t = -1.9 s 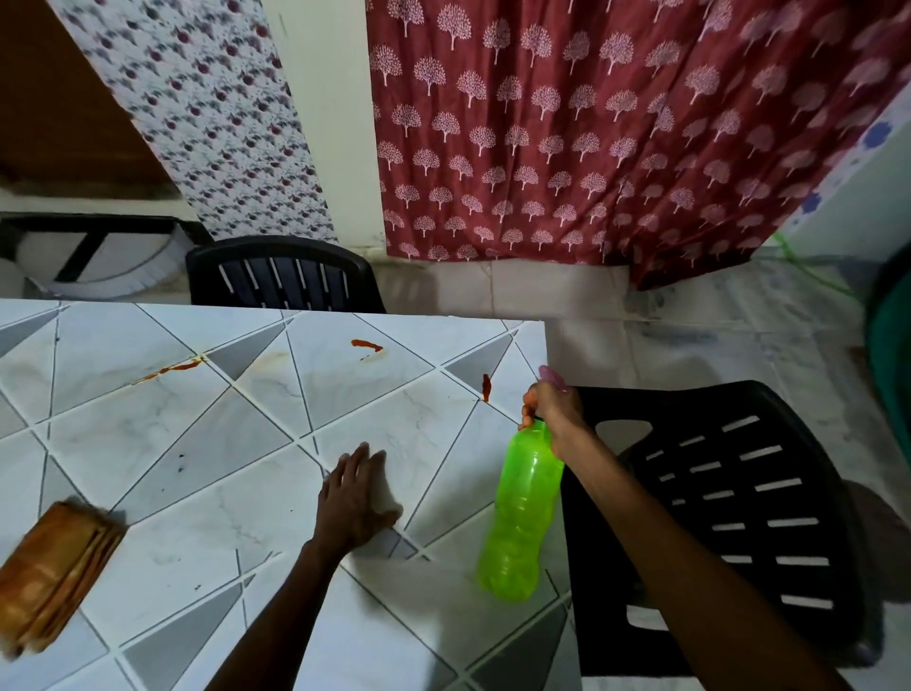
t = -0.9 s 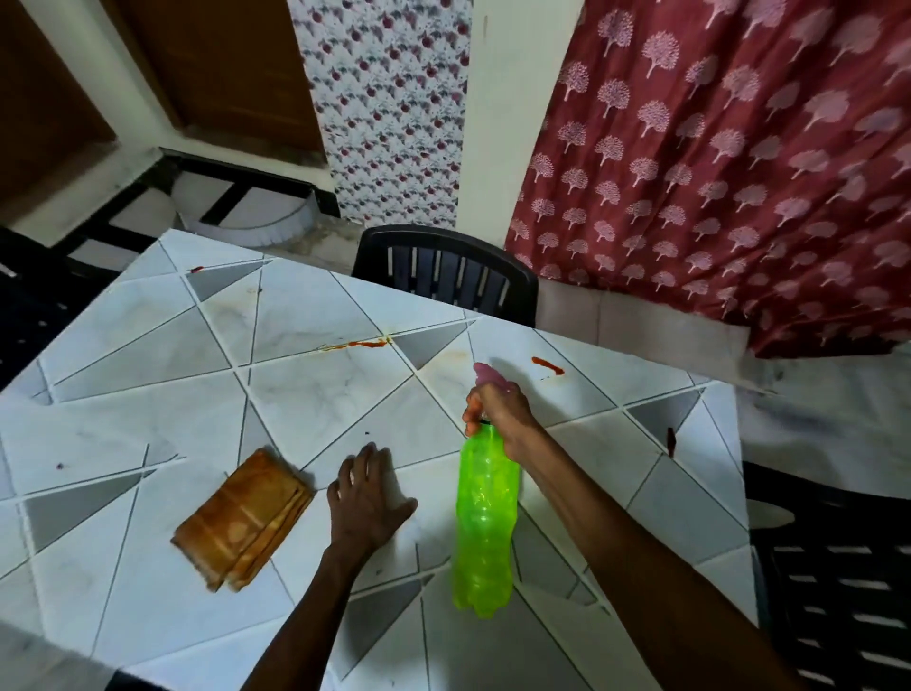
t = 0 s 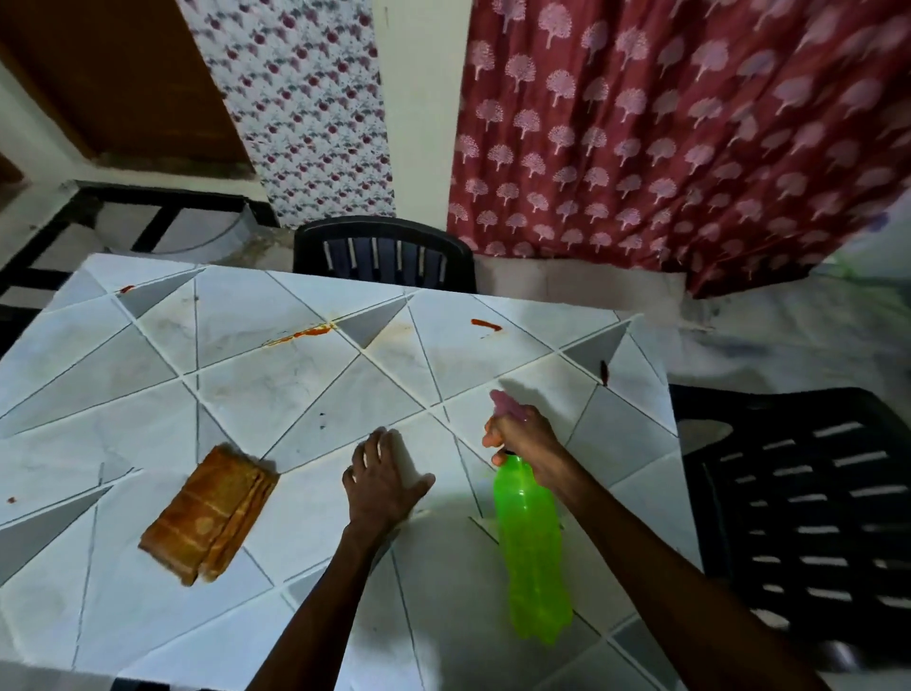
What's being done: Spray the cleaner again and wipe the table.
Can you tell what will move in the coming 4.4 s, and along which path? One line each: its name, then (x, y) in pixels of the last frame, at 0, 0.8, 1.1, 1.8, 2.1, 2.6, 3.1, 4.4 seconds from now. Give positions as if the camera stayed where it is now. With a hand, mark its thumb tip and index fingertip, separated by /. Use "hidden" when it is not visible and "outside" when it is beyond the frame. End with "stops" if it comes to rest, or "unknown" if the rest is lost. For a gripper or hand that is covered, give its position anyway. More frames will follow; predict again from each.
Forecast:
green spray bottle with pink nozzle: (528, 527) (742, 635) (709, 654) (459, 623) (463, 681) outside outside outside
left hand: (436, 477)/(390, 433) (587, 548)/(535, 496) (543, 557)/(492, 516) (351, 586)/(308, 552) (332, 616)/(289, 588) (443, 637)/(400, 595) (558, 668)/(502, 616) outside/(270, 666)
right hand: (492, 431)/(483, 411) (715, 493)/(702, 488) (647, 525)/(623, 497) (397, 528)/(379, 492) (378, 590)/(354, 563) (565, 638)/(533, 600) outside outside

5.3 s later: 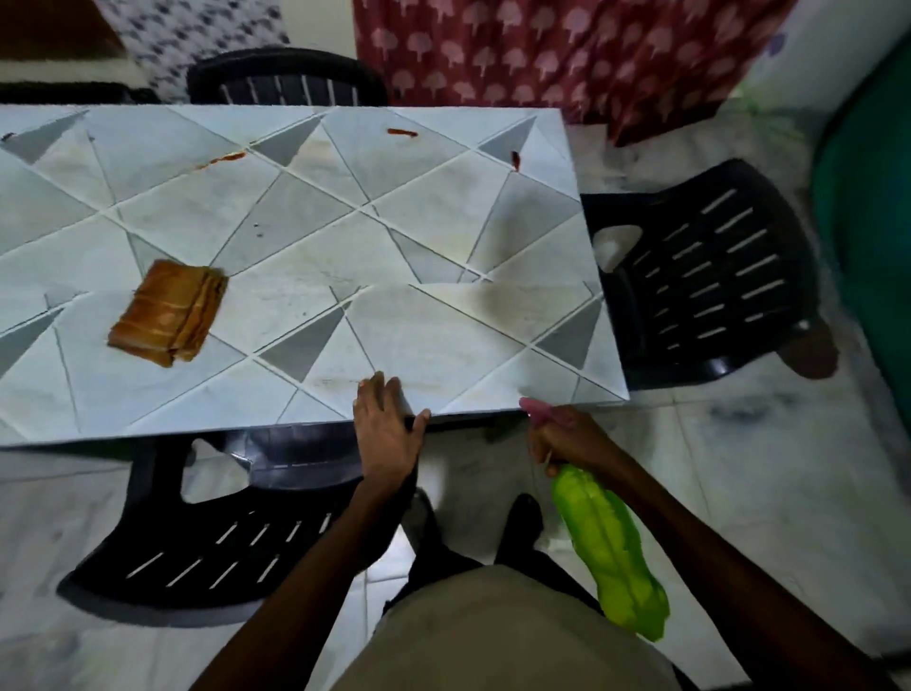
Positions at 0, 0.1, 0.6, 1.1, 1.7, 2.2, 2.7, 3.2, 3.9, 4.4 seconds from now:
green spray bottle with pink nozzle: (602, 531) (631, 538) (707, 539) (661, 481) (415, 245) (234, 215) (101, 185) (45, 176) (42, 189) (42, 189)
folded orange-brown cloth: (168, 312) (168, 312) (168, 312) (168, 312) (168, 312) (168, 312) (168, 312) (168, 312) (181, 304) (239, 227)
left hand: (426, 415)/(396, 385) (456, 414)/(427, 386) (552, 417)/(515, 386) (512, 379)/(464, 354) (310, 262)/(285, 257) (152, 273)/(123, 275) (107, 296)/(53, 292) (95, 296)/(44, 291) (151, 302)/(135, 308) (219, 237)/(209, 243)
right hand: (540, 439)/(512, 412) (577, 437)/(553, 410) (697, 438)/(676, 421) (640, 401)/(600, 381) (356, 150)/(322, 89) (100, 111)/(86, 78) outside outside (196, 285)/(208, 281) (261, 215)/(260, 210)

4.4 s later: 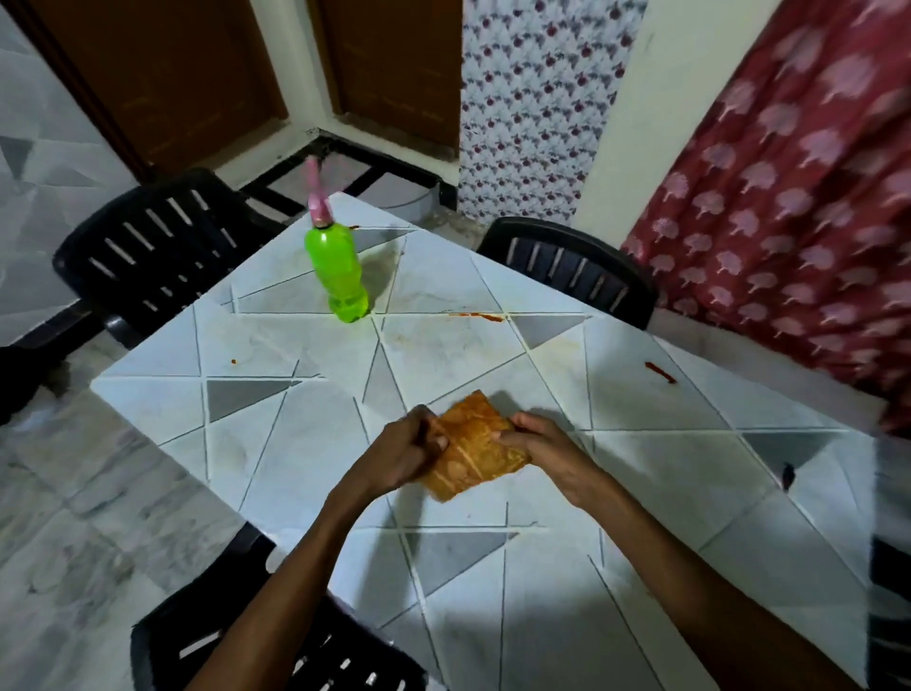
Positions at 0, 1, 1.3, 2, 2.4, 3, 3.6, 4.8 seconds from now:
folded orange-brown cloth: (468, 445) (895, 610) (876, 528) (838, 455) (840, 501) (837, 497) (870, 488) (811, 443)
left hand: (445, 437)/(434, 437) (889, 583)/(871, 570) (877, 511)/(852, 494) (774, 438)/(771, 406) (773, 438)/(774, 406) (769, 426)/(769, 402) (774, 426)/(769, 401) (714, 439)/(719, 418)
right hand: (493, 437)/(495, 433) (902, 616)/(888, 590) (889, 528)/(897, 514) (804, 443)/(833, 419) (823, 494)/(852, 464) (815, 489)/(835, 456) (844, 476)/(870, 452) (778, 431)/(811, 408)

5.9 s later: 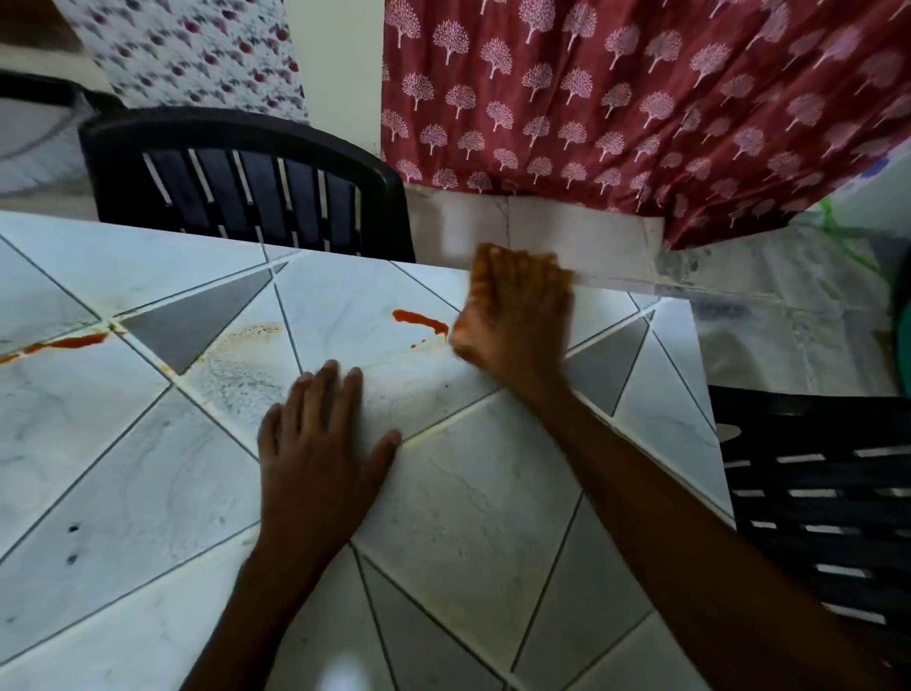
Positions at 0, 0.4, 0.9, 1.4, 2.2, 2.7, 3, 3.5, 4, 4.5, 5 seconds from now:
folded orange-brown cloth: (515, 302) (530, 395) (486, 432) (408, 445) (196, 345) (176, 315) (263, 403) (244, 484) (263, 545) (450, 530) (630, 550)
left hand: (390, 435)/(350, 378) (341, 431)/(307, 375) (298, 448)/(267, 393) (223, 483)/(192, 428) (137, 497)/(91, 443) (79, 509)/(32, 455) (40, 540)/outside (57, 590)/outside (52, 595)/outside (288, 545)/(258, 452) (497, 544)/(464, 453)
right hand: (462, 312)/(499, 256) (493, 398)/(514, 332) (451, 448)/(462, 370) (377, 464)/(375, 383) (146, 366)/(155, 289) (120, 331)/(141, 260) (245, 426)/(221, 352) (230, 507)/(196, 432) (258, 570)/(210, 503) (429, 543)/(417, 464) (599, 559)/(610, 477)

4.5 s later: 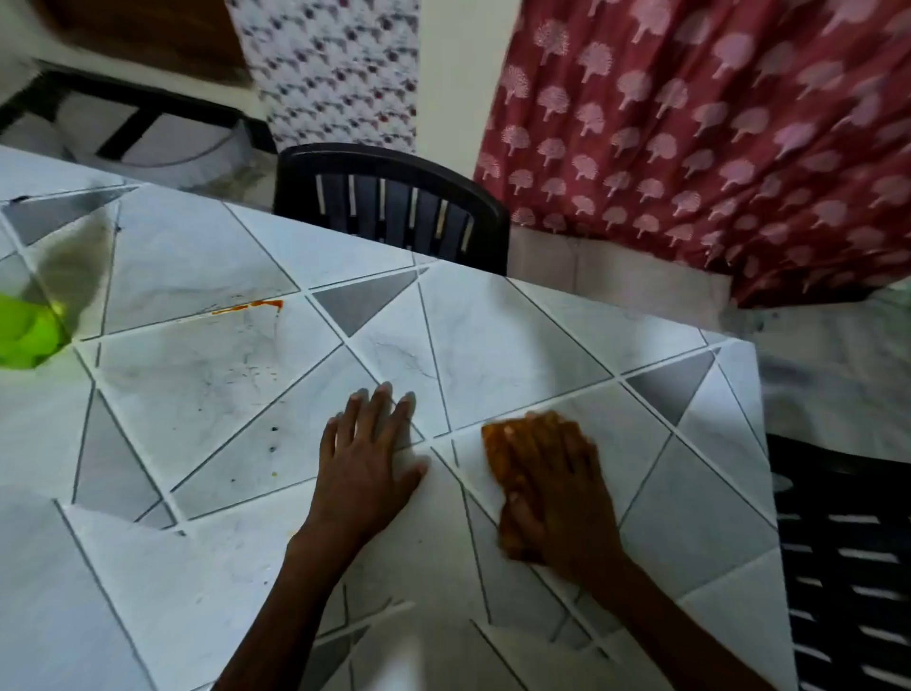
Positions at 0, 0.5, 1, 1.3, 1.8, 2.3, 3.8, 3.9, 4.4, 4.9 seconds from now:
folded orange-brown cloth: (535, 484) (681, 533) (764, 683) (760, 490) outside (719, 590) (662, 521) (629, 572) (691, 509) (673, 610)
left hand: (426, 462)/(406, 396) (576, 496)/(553, 428) (665, 553)/(631, 483) (677, 575)/(639, 504) (671, 668)/(641, 585) outside/(587, 650) outside/(535, 622) outside/(536, 625) (523, 646)/(529, 602) (440, 601)/(446, 541)
right hand: (517, 492)/(516, 429) (653, 537)/(671, 471) (731, 686)/(759, 612) (736, 486)/(752, 439) outside (684, 588)/(709, 530) (628, 529)/(651, 464) (594, 597)/(607, 515) (662, 512)/(687, 458) (640, 617)/(650, 540)

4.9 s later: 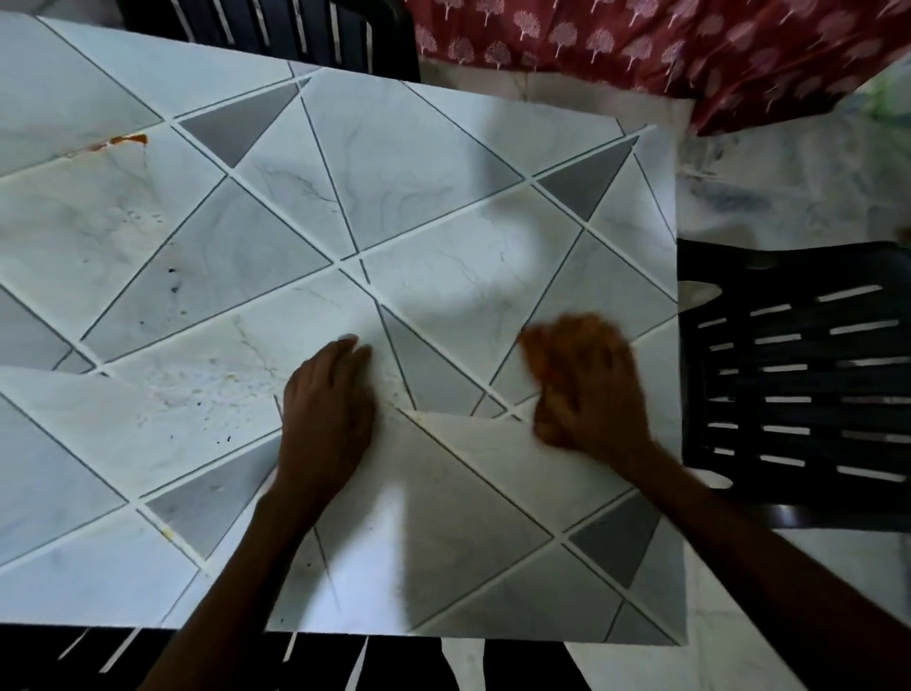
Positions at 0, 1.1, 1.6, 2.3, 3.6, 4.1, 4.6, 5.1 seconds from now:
folded orange-brown cloth: (574, 378) (333, 457) (252, 308) (180, 342) (257, 449) (481, 509) (635, 487) (635, 369)
left hand: (360, 397)/(361, 350) (215, 425)/(213, 381) (154, 435)/(141, 383) (69, 460)/(64, 407) (159, 447)/(164, 401) (284, 423)/(278, 376) (443, 428)/(443, 384) (520, 496)/(509, 449)
right hand: (546, 388)/(555, 326) (320, 477)/(293, 415) (217, 329)/(205, 259) (147, 362)/(127, 301) (229, 467)/(203, 406) (444, 516)/(476, 451) (600, 482)/(646, 430) (604, 376)/(630, 322)

